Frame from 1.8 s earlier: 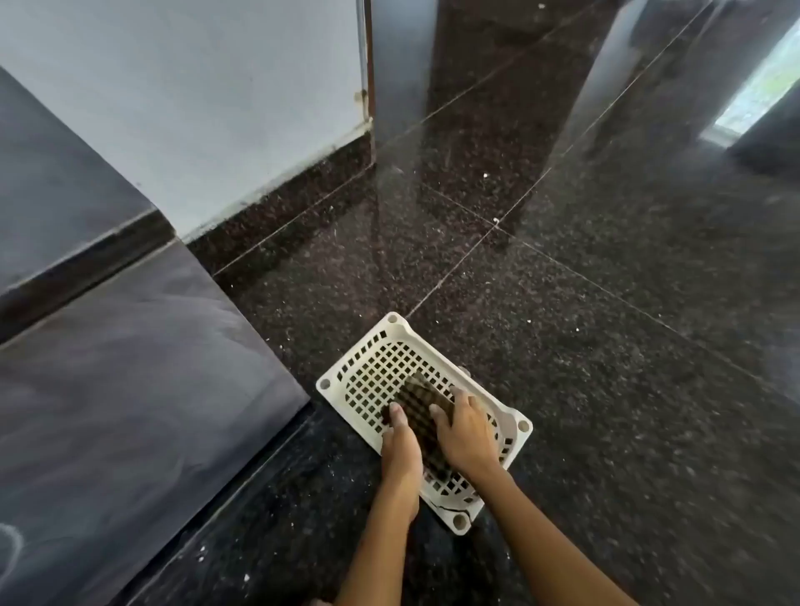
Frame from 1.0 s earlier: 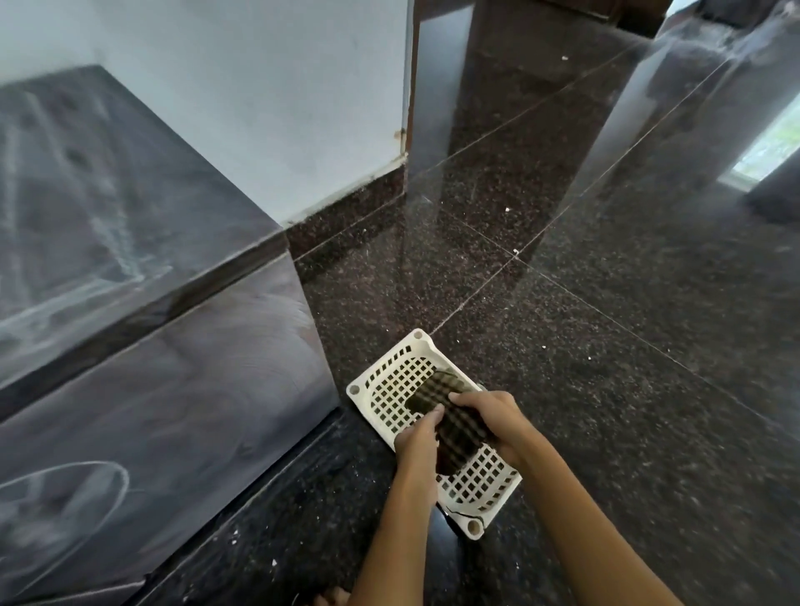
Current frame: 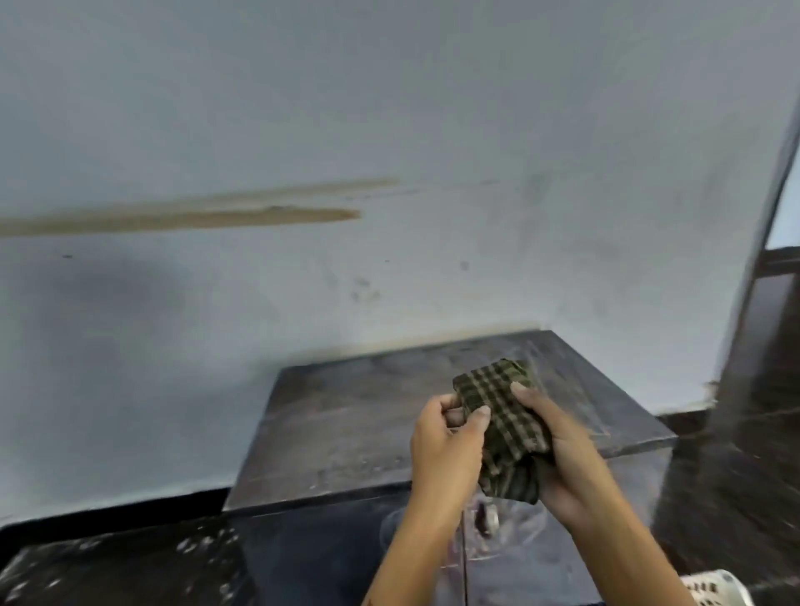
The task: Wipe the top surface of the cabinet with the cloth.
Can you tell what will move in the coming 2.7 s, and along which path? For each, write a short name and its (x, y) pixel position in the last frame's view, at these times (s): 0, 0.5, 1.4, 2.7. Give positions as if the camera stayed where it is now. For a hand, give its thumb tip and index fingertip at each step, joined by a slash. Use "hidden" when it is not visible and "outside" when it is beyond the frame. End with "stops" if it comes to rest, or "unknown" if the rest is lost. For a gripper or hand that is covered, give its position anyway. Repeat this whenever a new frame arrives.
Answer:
green checkered cloth: (502, 425) (320, 487) (260, 459) (260, 477)
left hand: (484, 402)/(479, 400) (296, 458)/(306, 477) (196, 440)/(255, 461) (211, 424)/(240, 451)
right hand: (510, 390)/(484, 396) (315, 470)/(295, 473) (234, 477)/(253, 437) (228, 513)/(239, 465)

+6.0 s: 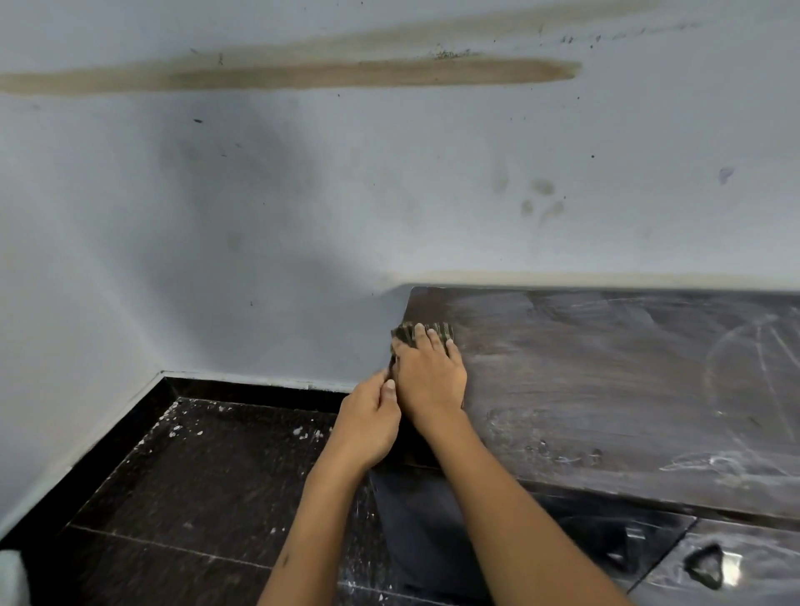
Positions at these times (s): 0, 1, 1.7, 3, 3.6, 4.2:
green checkered cloth: (422, 337) (430, 323) (432, 328) (452, 283) (454, 293) (461, 340)
left hand: (388, 376)/(398, 363) (406, 404)/(390, 361) (433, 409)/(411, 360) (429, 389)/(405, 351) (433, 389)/(409, 351) (434, 392)/(417, 354)
right hand: (400, 348)/(397, 326) (408, 338)/(406, 314) (401, 346)/(403, 319) (429, 299)/(437, 284) (427, 311)/(436, 294) (444, 354)/(443, 331)

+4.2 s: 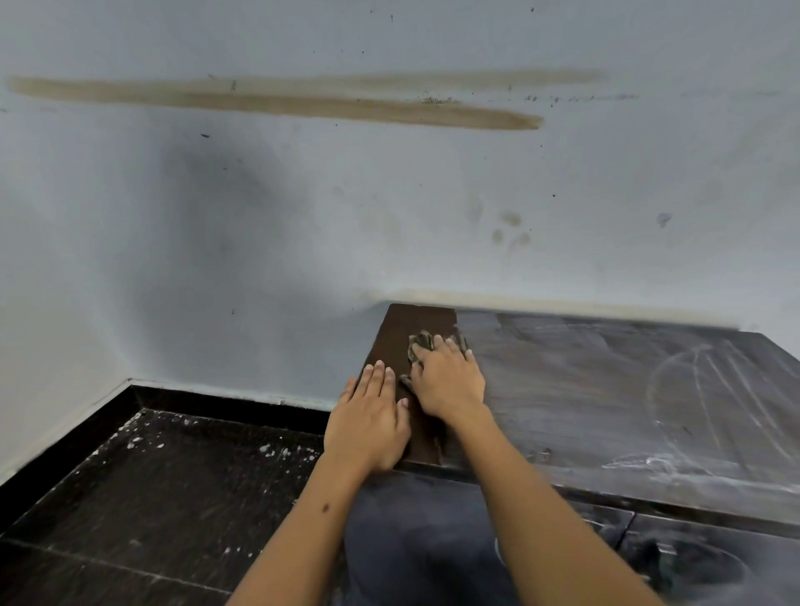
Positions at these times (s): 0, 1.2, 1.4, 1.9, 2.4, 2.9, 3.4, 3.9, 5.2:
green checkered cloth: (431, 349) (455, 417) (447, 387) (477, 422) (478, 420) (437, 404) (415, 396) (471, 419) (495, 378)
left hand: (402, 392)/(389, 358) (431, 389)/(400, 377) (427, 374)/(406, 361) (419, 416)/(403, 391) (428, 412)/(412, 389) (345, 359)/(338, 357) (345, 361)/(340, 367) (431, 381)/(416, 364) (449, 386)/(424, 358)
right hand: (415, 359)/(416, 340) (414, 444)/(418, 405) (410, 408)/(414, 367) (448, 442)/(446, 407) (456, 436)/(452, 403) (414, 418)/(412, 387) (399, 413)/(391, 398) (441, 437)/(433, 409) (472, 387)/(468, 371)

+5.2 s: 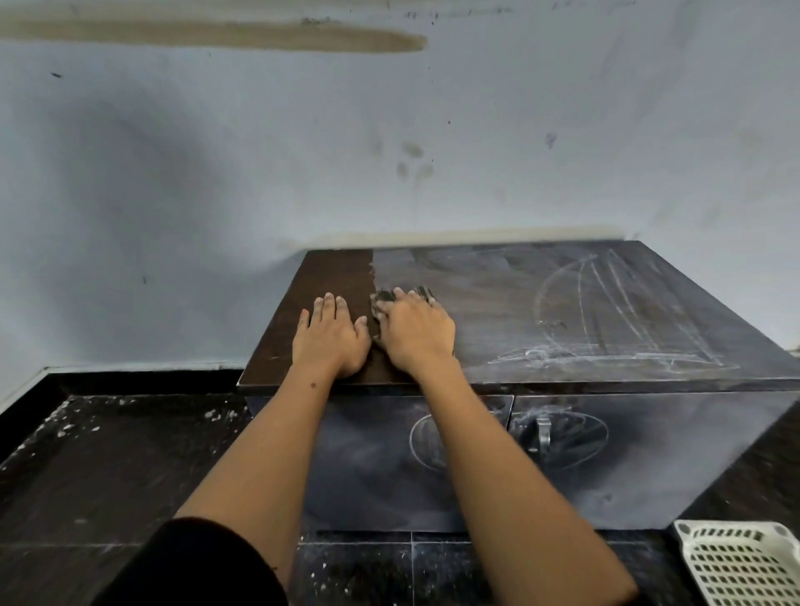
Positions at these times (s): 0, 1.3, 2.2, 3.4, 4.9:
green checkered cloth: (400, 304) (414, 320) (396, 282) (387, 263) (404, 244)
left hand: (359, 317)/(337, 296) (364, 315)/(347, 283) stops
right hand: (377, 314)/(377, 301) (386, 339)/(389, 313) (375, 296)/(375, 279) (368, 278)/(372, 267) (403, 258)/(397, 246)

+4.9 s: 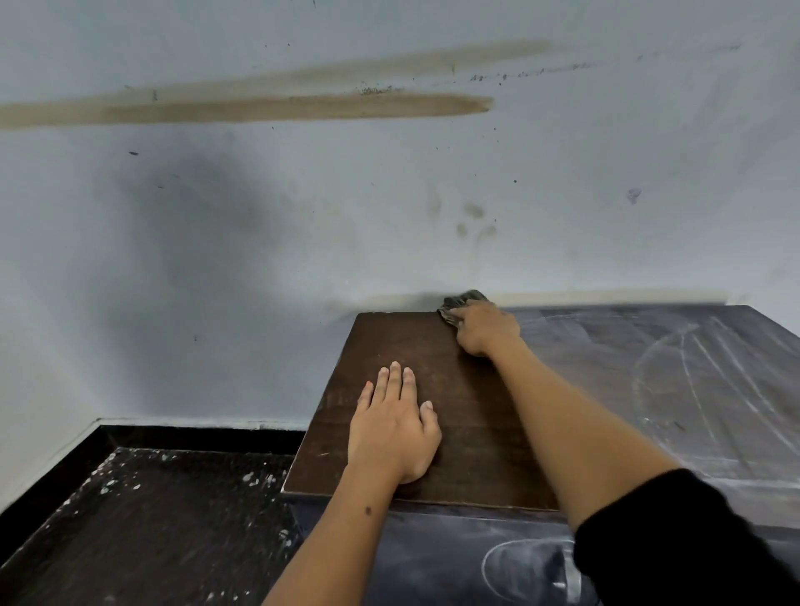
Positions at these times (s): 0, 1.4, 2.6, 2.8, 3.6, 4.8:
green checkered cloth: (461, 307) (494, 360) (546, 441) (516, 378) (562, 462) (553, 415)
left hand: (424, 396)/(406, 359) (424, 396)/(407, 359) (462, 402)/(437, 366) (461, 403)/(438, 367) (462, 403)/(436, 369) (500, 399)/(476, 365)
right hand: (461, 324)/(453, 309) (477, 385)/(471, 357) (527, 471)/(511, 421) (500, 392)/(495, 360) (543, 491)/(528, 434) (542, 430)/(525, 392)

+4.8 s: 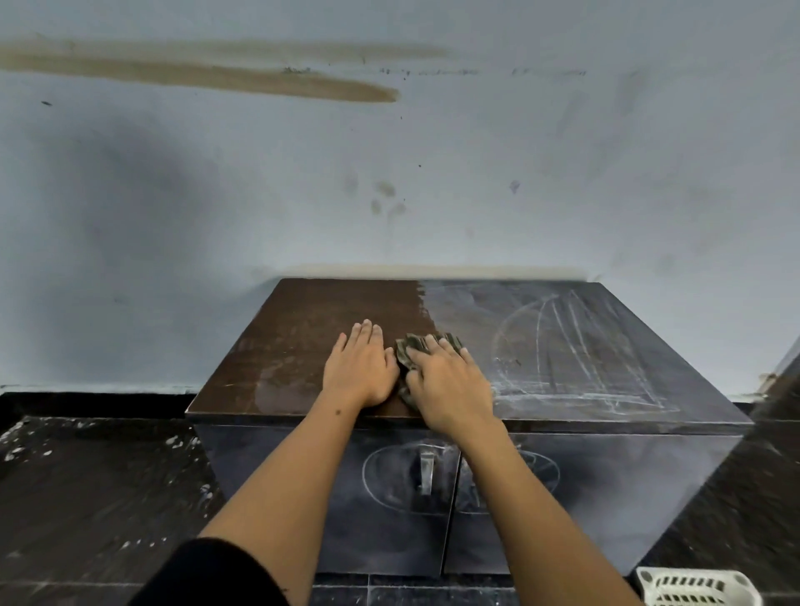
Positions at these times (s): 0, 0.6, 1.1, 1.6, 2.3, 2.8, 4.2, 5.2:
green checkered cloth: (425, 354) (433, 343) (440, 333) (442, 341) (444, 354) (452, 363) (442, 312) (441, 312)
left hand: (389, 345)/(375, 319) (388, 345)/(374, 321) (388, 345)/(375, 321) (388, 346)/(374, 321) (390, 345)/(375, 320) (389, 340)/(378, 323) (402, 336)/(390, 311) (402, 336)/(388, 311)
right hand: (412, 363)/(407, 337) (420, 352)/(417, 330) (432, 341)/(426, 322) (433, 349)/(426, 328) (433, 367)/(427, 342) (441, 378)/(432, 350) (431, 320)/(427, 303) (428, 323)/(422, 305)

